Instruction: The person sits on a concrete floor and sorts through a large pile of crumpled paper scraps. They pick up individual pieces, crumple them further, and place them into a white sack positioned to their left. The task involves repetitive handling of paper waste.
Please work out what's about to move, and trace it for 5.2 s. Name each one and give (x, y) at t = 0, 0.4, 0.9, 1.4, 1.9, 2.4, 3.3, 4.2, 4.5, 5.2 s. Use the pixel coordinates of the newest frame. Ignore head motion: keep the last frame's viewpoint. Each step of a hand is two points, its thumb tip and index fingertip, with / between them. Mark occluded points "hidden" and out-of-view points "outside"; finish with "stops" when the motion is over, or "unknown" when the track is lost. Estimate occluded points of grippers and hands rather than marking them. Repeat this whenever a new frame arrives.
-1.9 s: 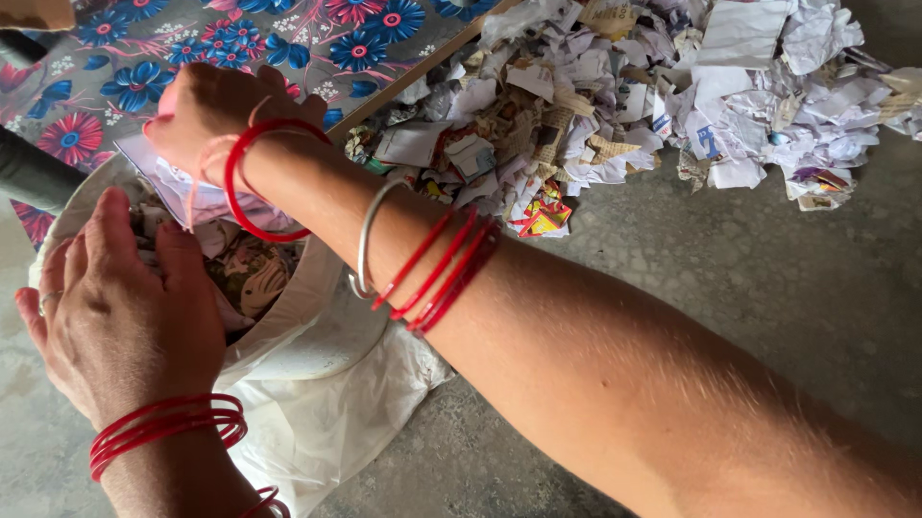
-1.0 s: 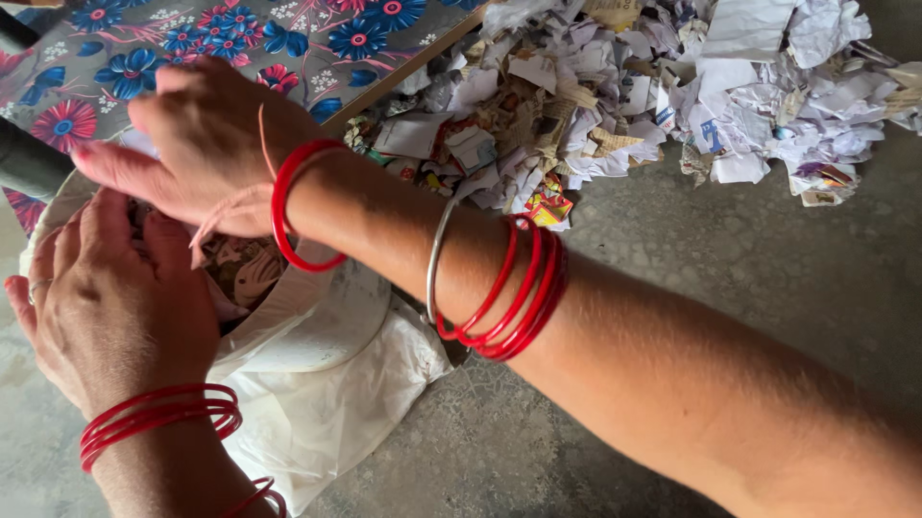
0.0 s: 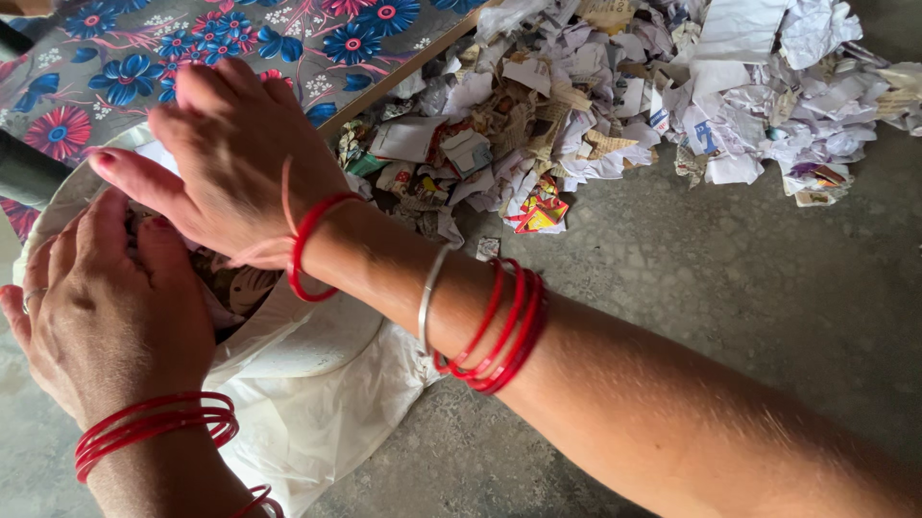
handful of crumpled white paper: (156, 158) (161, 177) (151, 163) (199, 144) (211, 152) (230, 146) (244, 153) (233, 167) (236, 174) (193, 156)
left hand: (148, 219)/(116, 188) (148, 227)/(108, 197) (118, 211)/(75, 167) (174, 175)/(160, 139) (193, 185)/(173, 152) (211, 128)/(143, 47) (187, 128)/(189, 161) (177, 140)/(167, 139) (189, 143)/(177, 138) (119, 63)/(81, 46)
right hand: (109, 168)/(188, 152) (164, 166)/(187, 149) (180, 198)/(161, 130) (238, 229)/(228, 161) (250, 220)/(259, 202) (253, 217)/(259, 193) (251, 227)/(246, 190) (248, 224)/(265, 213) (247, 221)/(259, 204) (235, 231)/(197, 147)

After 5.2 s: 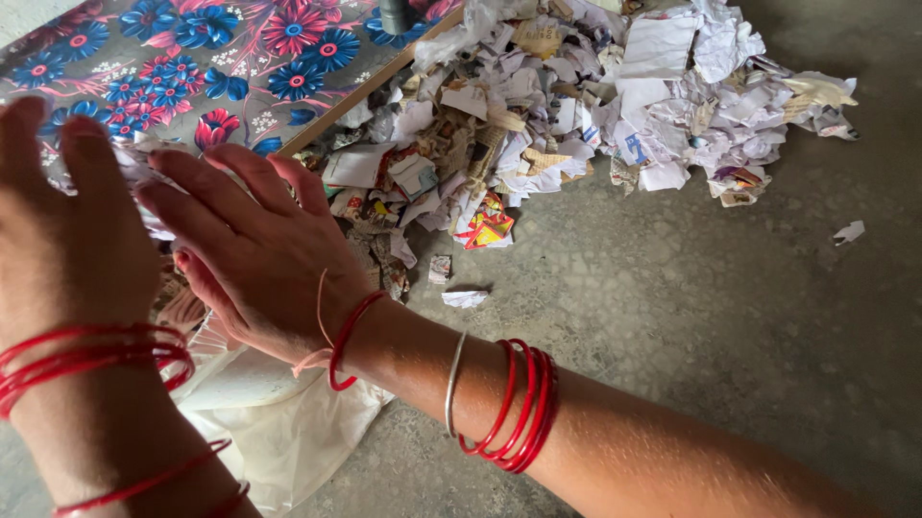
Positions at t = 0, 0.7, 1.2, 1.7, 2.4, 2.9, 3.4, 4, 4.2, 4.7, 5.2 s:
bunch of mixed printed paper scraps: (439, 194) (439, 194) (439, 194) (439, 194) (439, 194) (451, 196) (470, 190) (462, 203) (467, 203) (496, 216) (500, 222)
white cardboard piece: (354, 165) (354, 165) (354, 165) (354, 165) (354, 165) (354, 165) (354, 165) (394, 180) (403, 182) (444, 205) (467, 213)
left hand: (70, 115)/(34, 101) (220, 185)/(176, 124) (447, 249)/(412, 215) (430, 259)/(378, 240) (396, 228)/(340, 210) (420, 236)/(387, 217) (407, 214)/(380, 198) (405, 197)/(374, 179) (415, 201)/(388, 179) (452, 230)/(427, 202) (421, 205)/(395, 194)
right hand: (188, 260)/(147, 185) (360, 236)/(352, 180) (533, 256)/(534, 219) (566, 298)/(575, 257) (501, 303)/(513, 224) (494, 290)/(509, 225) (497, 287)/(513, 227) (502, 286)/(522, 229) (503, 285)/(522, 229) (499, 287)/(528, 226) (502, 289)/(527, 220)

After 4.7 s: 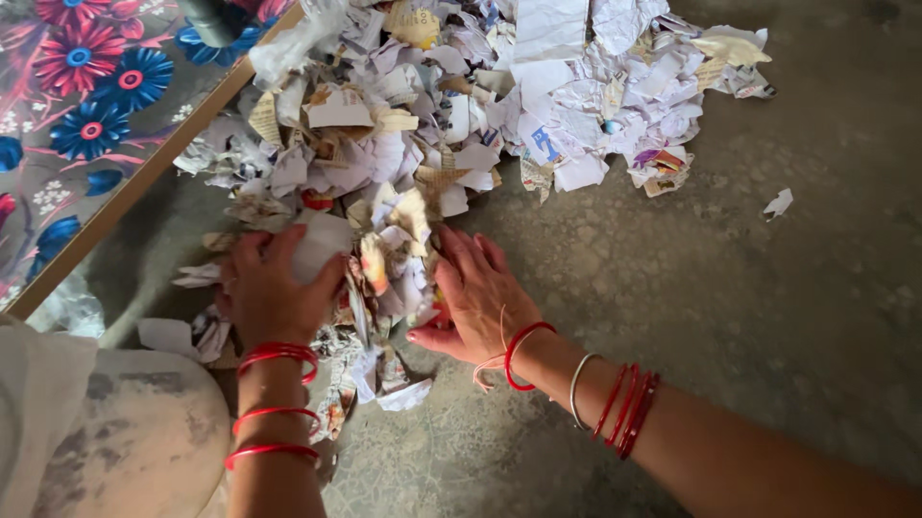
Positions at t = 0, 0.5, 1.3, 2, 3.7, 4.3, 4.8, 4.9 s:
bunch of mixed printed paper scraps: (382, 273) (387, 288) (409, 256) (408, 264) (437, 244) (432, 255) (418, 276) (423, 278)
white cardboard piece: (320, 245) (352, 252) (352, 252) (352, 252) (352, 252) (352, 252) (354, 262) (356, 262)
clear plastic bag: (297, 40) (297, 40) (297, 40) (297, 40) (309, 52) (321, 59) (307, 46) (304, 44)
left hand: (342, 266)/(302, 235) (293, 242)/(254, 233) (255, 191)/(185, 173) (307, 201)/(267, 157) (285, 139)/(244, 121) (275, 143)/(261, 135) (309, 150)/(306, 139) (322, 151)/(316, 139)
right hand: (411, 337)/(433, 254) (416, 337)/(431, 249) (432, 334)/(443, 245) (431, 338)/(442, 255) (436, 330)/(449, 251) (444, 323)/(449, 255) (434, 330)/(439, 251) (432, 331)/(438, 253)

